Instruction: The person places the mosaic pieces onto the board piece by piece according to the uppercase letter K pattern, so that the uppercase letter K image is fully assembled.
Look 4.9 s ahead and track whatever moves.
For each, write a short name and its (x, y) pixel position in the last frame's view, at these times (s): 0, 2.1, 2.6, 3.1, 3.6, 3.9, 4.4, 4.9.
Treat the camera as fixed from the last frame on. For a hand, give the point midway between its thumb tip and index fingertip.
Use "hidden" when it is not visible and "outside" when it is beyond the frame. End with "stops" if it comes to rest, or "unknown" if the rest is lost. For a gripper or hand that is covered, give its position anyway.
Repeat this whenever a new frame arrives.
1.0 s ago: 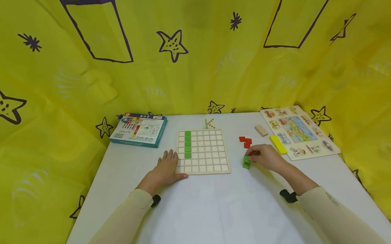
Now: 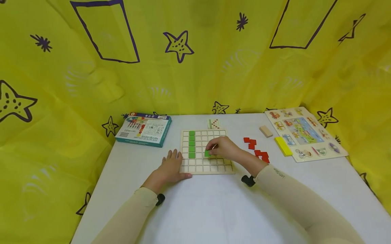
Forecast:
green square tile: (207, 153) (191, 161) stops
right hand: (210, 153) (194, 161) (199, 157) (219, 158) (239, 162) (249, 164) (252, 166) (251, 166)

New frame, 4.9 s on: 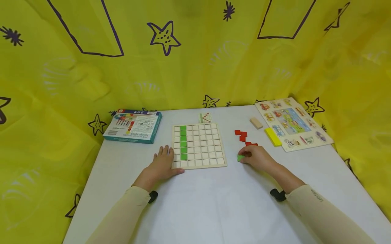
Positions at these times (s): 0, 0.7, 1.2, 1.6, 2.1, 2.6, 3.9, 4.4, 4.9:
green square tile: (240, 158) (213, 154) (194, 155) (186, 160) (183, 162) stops
right hand: (243, 158) (216, 152) (196, 154) (187, 159) (184, 162) (185, 162) (231, 148) (253, 150) (258, 152)

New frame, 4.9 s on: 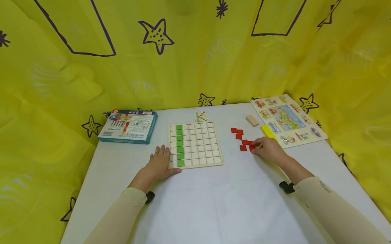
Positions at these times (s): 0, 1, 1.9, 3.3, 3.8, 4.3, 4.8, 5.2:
red square tile: (252, 148) (252, 151) (228, 131) (187, 141) stops
right hand: (254, 149) (255, 151) (232, 130) (190, 140) (189, 142) (189, 142) (206, 136) (227, 140)

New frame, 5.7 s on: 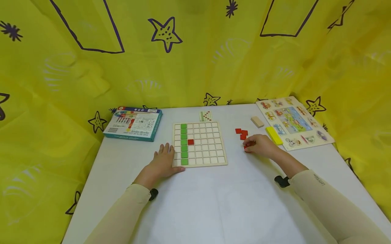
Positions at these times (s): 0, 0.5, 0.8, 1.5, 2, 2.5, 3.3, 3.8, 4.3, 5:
red square tile: (247, 148) (247, 148) (246, 149) (226, 134) (210, 132) (199, 134) stops
right hand: (247, 148) (249, 150) (249, 149) (230, 134) (214, 131) (202, 133) (199, 136) (206, 132) (234, 136) (256, 142)

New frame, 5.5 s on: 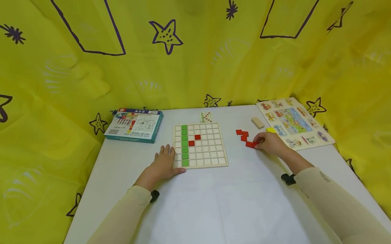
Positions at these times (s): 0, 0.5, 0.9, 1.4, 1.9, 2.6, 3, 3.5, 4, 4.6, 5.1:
red square tile: (254, 144) (246, 135) (229, 128) (210, 128) (203, 130) stops
red square tile: (249, 144) (249, 144) (249, 144) (249, 144) (249, 144) (249, 144) (249, 144) (249, 144) (247, 144) (247, 144) (237, 134)
right hand: (257, 145) (249, 135) (232, 128) (213, 127) (205, 130) (206, 130) (212, 125) (238, 133) (249, 143) (249, 145) (240, 134)

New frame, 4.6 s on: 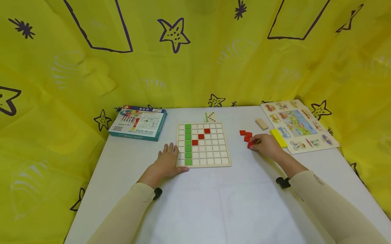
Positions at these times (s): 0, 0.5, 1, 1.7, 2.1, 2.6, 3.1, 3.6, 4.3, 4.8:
red square tile: (250, 144) (241, 135) (221, 125) (213, 125) stops
red square tile: (247, 139) (247, 139) (247, 139) (247, 139) (247, 139) (247, 139) (247, 139) (247, 139) (246, 142) (230, 139)
right hand: (253, 146) (244, 135) (224, 124) (216, 124) (215, 124) (216, 121) (237, 128) (249, 139) (248, 142) (233, 139)

